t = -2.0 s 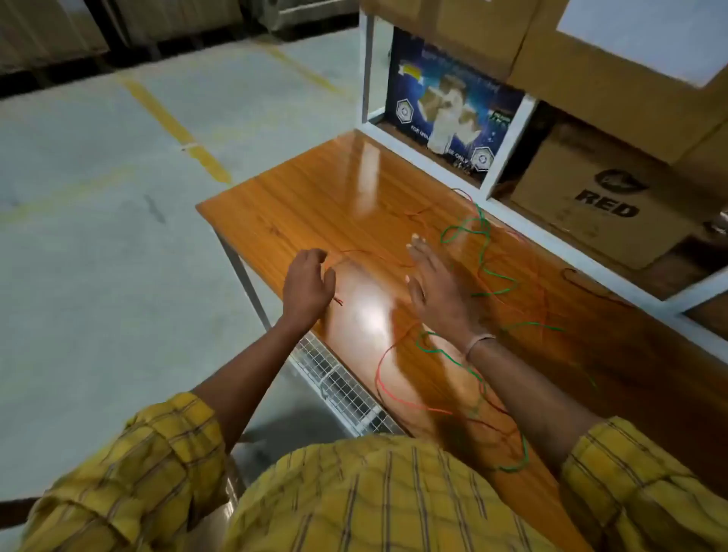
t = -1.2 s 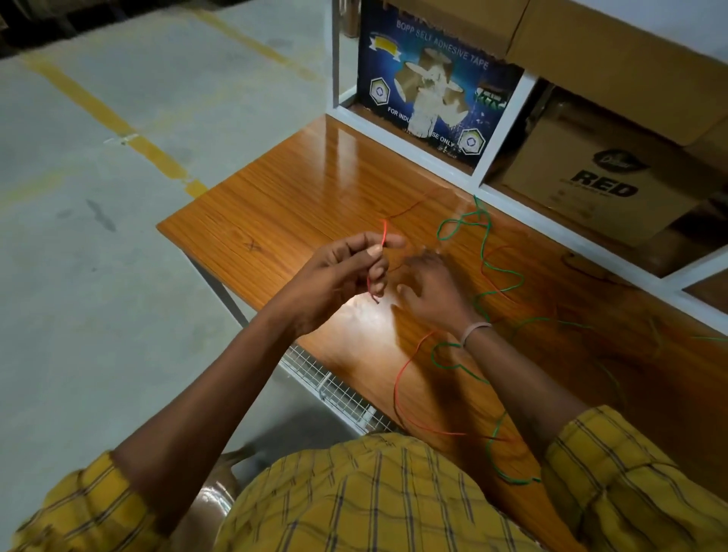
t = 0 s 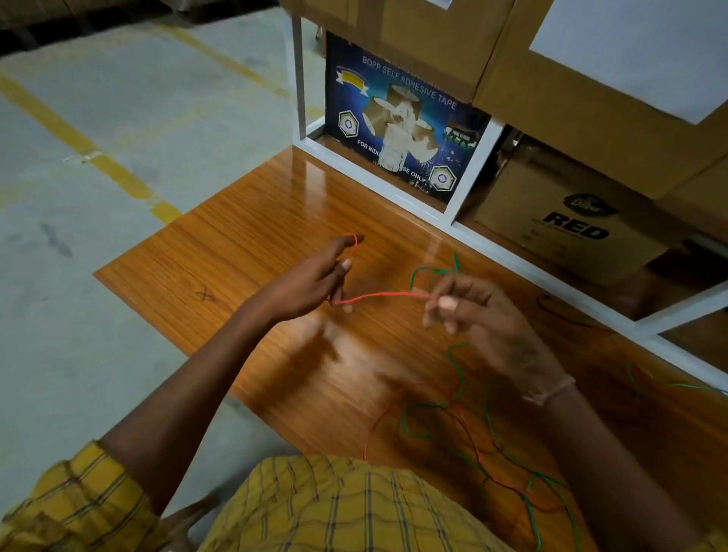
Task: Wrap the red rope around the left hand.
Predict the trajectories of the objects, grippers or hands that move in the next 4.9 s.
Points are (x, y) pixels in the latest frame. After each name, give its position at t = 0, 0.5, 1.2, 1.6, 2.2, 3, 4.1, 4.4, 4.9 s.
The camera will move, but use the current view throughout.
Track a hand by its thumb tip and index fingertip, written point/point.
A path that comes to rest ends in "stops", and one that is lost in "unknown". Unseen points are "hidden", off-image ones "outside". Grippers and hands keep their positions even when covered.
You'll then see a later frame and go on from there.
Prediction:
red rope: (370, 295) (384, 278) (367, 284) (384, 301) (395, 300) (383, 238) (402, 271) (388, 256) (405, 283)
left hand: (350, 261)/(361, 236) (380, 294)/(416, 280) (366, 246)/(377, 236) (388, 277)/(389, 254) (409, 286)/(449, 286) (400, 239)/(404, 211) (390, 225)/(455, 258) (353, 213)/(411, 226) (400, 267)/(416, 260)
right hand: (434, 304)/(432, 311) (428, 237)/(433, 251) (388, 388)/(384, 370) (433, 337)/(425, 335) (445, 269)/(447, 283) (405, 359)/(398, 342) (438, 301)/(432, 326) (404, 363)/(397, 390) (488, 357)/(474, 352)

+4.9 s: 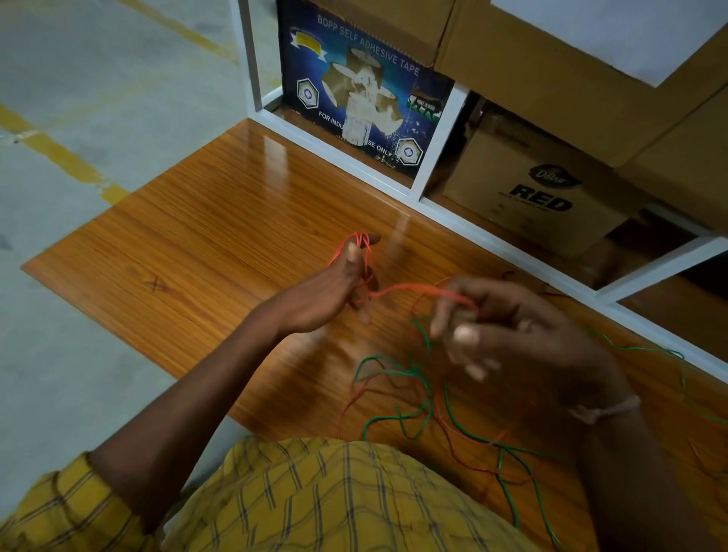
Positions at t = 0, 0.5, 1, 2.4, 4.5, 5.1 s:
red rope: (366, 262) (388, 299) (365, 260) (355, 274) (354, 240) (425, 193)
left hand: (360, 245)/(379, 237) (372, 246)/(439, 291) (308, 199)/(410, 235) (284, 195)/(430, 259) (320, 170)/(393, 217) (347, 72)/(501, 150)
right hand: (449, 335)/(435, 330) (461, 223)/(447, 237) (378, 340)/(367, 358) (423, 262)/(419, 294) (483, 306)/(483, 302) (359, 322)/(359, 313)

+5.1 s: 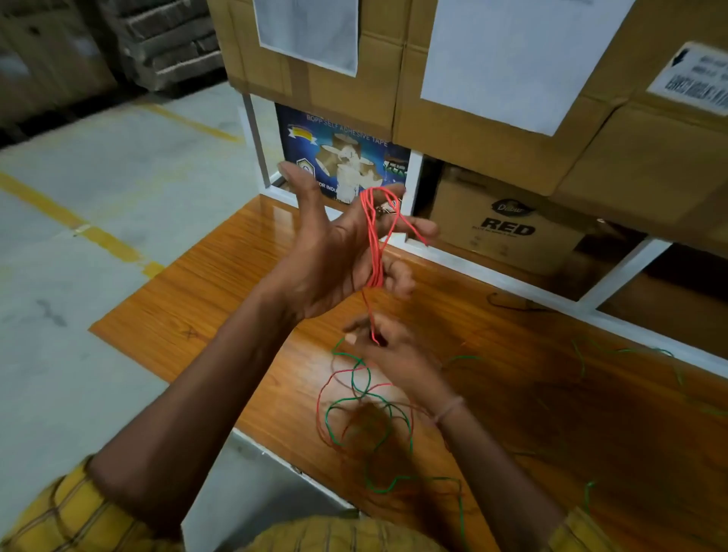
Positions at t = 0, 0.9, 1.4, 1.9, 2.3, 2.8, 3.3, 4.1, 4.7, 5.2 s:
red rope: (377, 233) (393, 296) (435, 353) (411, 296) (419, 347) (422, 355) (414, 293) (424, 323) (418, 326) (407, 320)
left hand: (301, 170)/(419, 199) (410, 300)/(398, 275) (400, 309)/(483, 350) (348, 251)/(439, 265) (408, 303)/(437, 327) (381, 290)/(471, 358) (345, 243)/(448, 259) (406, 273)/(446, 308) (371, 265)/(471, 311) (363, 270)/(420, 292)
right hand: (348, 340)/(348, 333) (515, 329)/(504, 350) (491, 269)/(480, 274) (426, 391)/(409, 400) (528, 315)/(514, 323) (487, 281)/(483, 294) (432, 345)/(447, 369) (518, 326)/(490, 325) (434, 348)/(428, 365) (452, 389)/(462, 397)

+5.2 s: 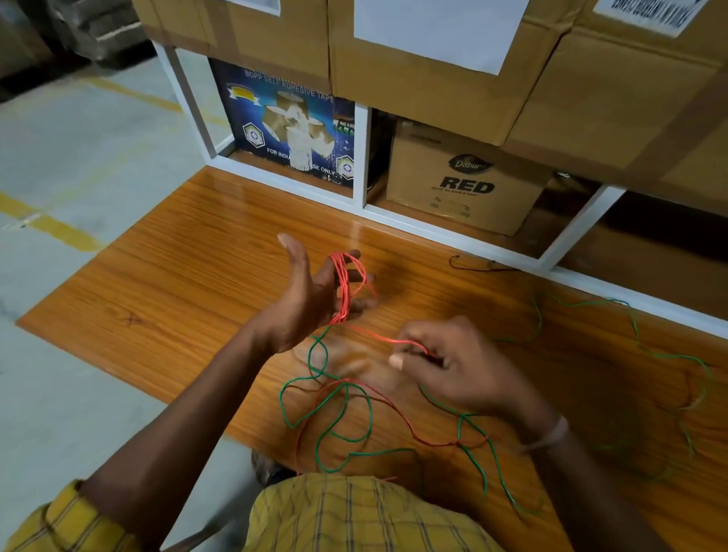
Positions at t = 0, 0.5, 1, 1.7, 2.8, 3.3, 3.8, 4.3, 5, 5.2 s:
red rope: (345, 287) (372, 334) (353, 288) (367, 342) (345, 294) (370, 342) (360, 283) (341, 282) (359, 332) (364, 329)
left hand: (290, 235)/(366, 258) (320, 259)/(413, 330) (275, 230)/(391, 264) (349, 291)/(401, 349) (329, 267)/(367, 269) (331, 273)/(409, 337) (280, 231)/(390, 255) (300, 242)/(368, 257) (321, 268)/(394, 339) (319, 262)/(406, 328)
right hand: (392, 356)/(403, 364) (409, 276)/(411, 288) (364, 369)/(359, 381) (413, 300)/(414, 308) (386, 389)/(380, 389) (413, 283)/(410, 291) (368, 361)/(360, 359) (377, 348)/(387, 365) (428, 254)/(429, 257) (403, 267)/(412, 272)

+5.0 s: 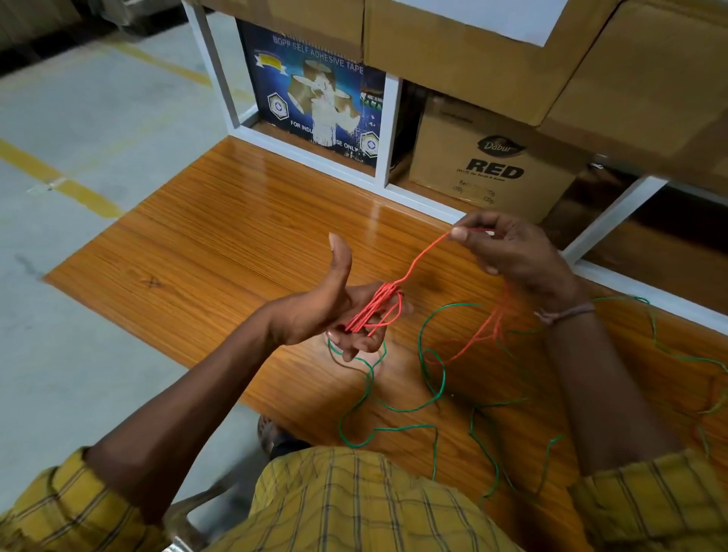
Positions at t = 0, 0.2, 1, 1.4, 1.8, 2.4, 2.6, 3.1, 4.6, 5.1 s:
red rope: (377, 307) (382, 305) (366, 242) (354, 239) (378, 280) (397, 274) (371, 238) (373, 251) (386, 269) (398, 245)
left hand: (345, 237)/(412, 318) (343, 231)/(425, 307) (322, 188)/(402, 226) (323, 198)/(375, 242) (360, 237)/(396, 287) (332, 199)/(446, 276) (289, 184)/(411, 222) (375, 218)/(395, 261) (332, 194)/(438, 275) (323, 183)/(432, 222)
right hand: (454, 233)/(454, 237) (425, 246)/(433, 252) (384, 300)/(370, 312) (388, 359)/(378, 352) (454, 321)/(421, 300) (421, 279)/(419, 297) (402, 310)/(392, 328) (421, 363)/(415, 362) (462, 291)/(451, 295) (404, 309)/(416, 325)

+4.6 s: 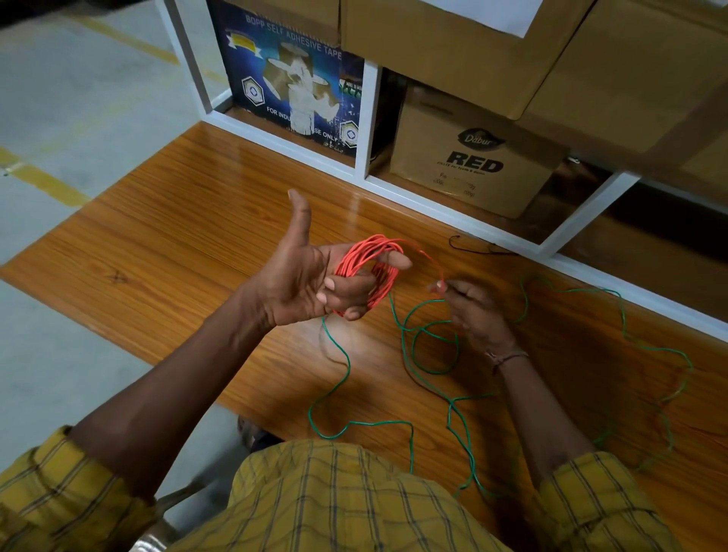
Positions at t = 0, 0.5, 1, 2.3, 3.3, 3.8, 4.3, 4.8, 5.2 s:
red rope: (364, 264) (376, 240) (361, 244) (365, 263) (380, 254) (397, 285) (384, 246) (376, 249) (382, 271)
left hand: (305, 187)/(415, 272) (296, 176)/(410, 217) (355, 216)/(382, 269) (346, 220)/(385, 272) (344, 191)/(402, 236) (370, 208)/(418, 301) (301, 171)/(423, 235) (351, 192)/(402, 243) (360, 195)/(401, 291)
right hand: (441, 286)/(431, 290) (383, 305)/(395, 321) (408, 306)/(412, 318) (446, 279)/(433, 288) (387, 343)/(380, 349) (491, 238)/(457, 244) (396, 303)/(380, 319) (441, 298)/(420, 285) (488, 226)/(462, 228)

